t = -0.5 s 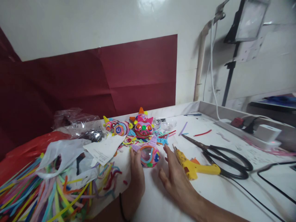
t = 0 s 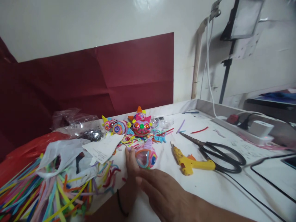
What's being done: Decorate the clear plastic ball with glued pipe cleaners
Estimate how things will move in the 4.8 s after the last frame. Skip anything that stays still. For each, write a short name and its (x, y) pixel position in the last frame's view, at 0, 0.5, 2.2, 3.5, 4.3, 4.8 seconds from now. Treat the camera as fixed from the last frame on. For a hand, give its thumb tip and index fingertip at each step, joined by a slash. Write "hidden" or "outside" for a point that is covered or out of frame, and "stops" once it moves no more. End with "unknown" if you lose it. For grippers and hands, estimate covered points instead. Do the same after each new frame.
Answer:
long orange pipe cleaner: (69, 195) (69, 195) (72, 201) outside (94, 217) (140, 177)
left hand: (134, 153)/(130, 147) (125, 145)/(121, 138) (93, 206)/(93, 201) (119, 159)/(124, 161) (139, 181)/(141, 185) (135, 177)/(137, 186)
right hand: (146, 195)/(135, 180) outside outside (143, 220)/outside (142, 185)/(142, 193) (142, 180)/(147, 189)

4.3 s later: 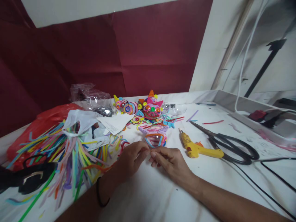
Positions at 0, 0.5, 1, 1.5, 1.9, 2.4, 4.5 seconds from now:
long orange pipe cleaner: (109, 168) (148, 148) (147, 158) (144, 162) (140, 158) (135, 161) (134, 159)
left hand: (147, 151)/(148, 154) (144, 147)/(144, 154) (148, 159)/(149, 162) (144, 158)/(142, 162) (135, 155)/(132, 159) (128, 160)/(125, 165) (108, 150)/(108, 161)
right hand: (151, 153)/(148, 160) (152, 149)/(153, 158) (150, 162)/(151, 171) (146, 167)/(151, 176) (150, 163)/(153, 176) (146, 167)/(145, 172) (149, 170)/(145, 169)

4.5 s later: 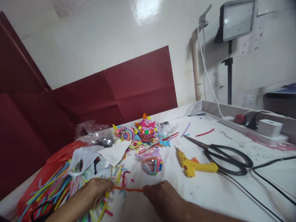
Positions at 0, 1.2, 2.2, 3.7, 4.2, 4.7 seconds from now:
long orange pipe cleaner: (136, 190) (148, 183) (147, 183) (153, 184) stops
left hand: (110, 184)/(111, 197) (92, 192)/(91, 199) (91, 192)/(88, 201) (95, 198)/(100, 197) (99, 202)/(102, 204) (93, 198)/(92, 186)
right hand: (152, 201)/(148, 201) (158, 189)/(148, 181) (152, 192)/(146, 193) (102, 200)/(105, 204) unknown

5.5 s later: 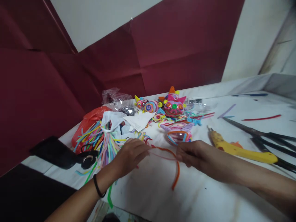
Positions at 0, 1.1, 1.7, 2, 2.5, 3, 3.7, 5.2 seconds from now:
light pink pipe cleaner: (162, 156) (178, 127) (172, 129) (174, 129) (179, 131) (181, 135) (179, 138) (184, 139)
left hand: (148, 152)/(150, 149) (165, 121)/(169, 122) (158, 125)/(160, 130) (161, 126)/(163, 130) (165, 130)/(170, 131) (169, 136)/(173, 137) (170, 138)/(173, 141) (172, 143)/(168, 139)
right hand: (177, 154)/(186, 164) (192, 131)/(195, 141) (176, 144)/(172, 139) (177, 146)/(173, 140) (182, 144)/(178, 141) (182, 147)/(178, 143) (191, 140)/(188, 141) (190, 142)/(191, 144)

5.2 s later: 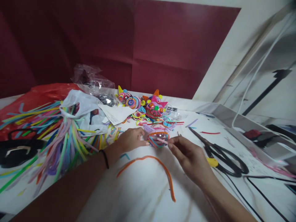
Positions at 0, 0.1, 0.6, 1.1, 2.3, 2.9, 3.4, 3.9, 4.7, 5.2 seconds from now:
light pink pipe cleaner: (160, 141) (159, 142) (155, 138) (153, 140) (155, 143) stops
left hand: (147, 144)/(143, 139) (148, 145)/(144, 137) (150, 143)/(145, 133) (148, 139)/(145, 140) (157, 140)/(152, 144) (157, 136)/(152, 142) (152, 140)/(148, 147) (154, 136)/(152, 147) (148, 139)/(149, 131) (153, 137)/(153, 131)
right hand: (168, 144)/(167, 146) (168, 145)/(165, 146) (164, 142)/(159, 141) (161, 143)/(157, 144) (159, 147)/(155, 148) (161, 154)/(156, 155) (162, 153)/(159, 156) (165, 151)/(159, 152) (168, 147)/(162, 146) (168, 146)/(162, 145)

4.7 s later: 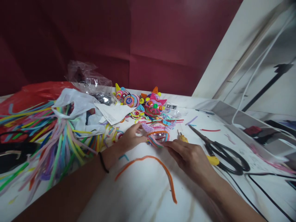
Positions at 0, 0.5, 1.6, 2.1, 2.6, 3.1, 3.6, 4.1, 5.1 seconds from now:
left hand: (147, 139)/(148, 130) (153, 137)/(152, 130) (153, 136)/(151, 130) (152, 134)/(150, 130) (154, 134)/(153, 129) (154, 133)/(151, 128) (156, 133)/(154, 125) (158, 130)/(155, 124) (154, 133)/(153, 130)
right hand: (168, 147)/(162, 146) (168, 146)/(162, 145) (169, 145)/(162, 145) (168, 145)/(163, 144) (168, 143)/(164, 144) (168, 143)/(169, 135) (166, 143)/(169, 130) (167, 140)/(171, 128) (162, 143)/(169, 134)

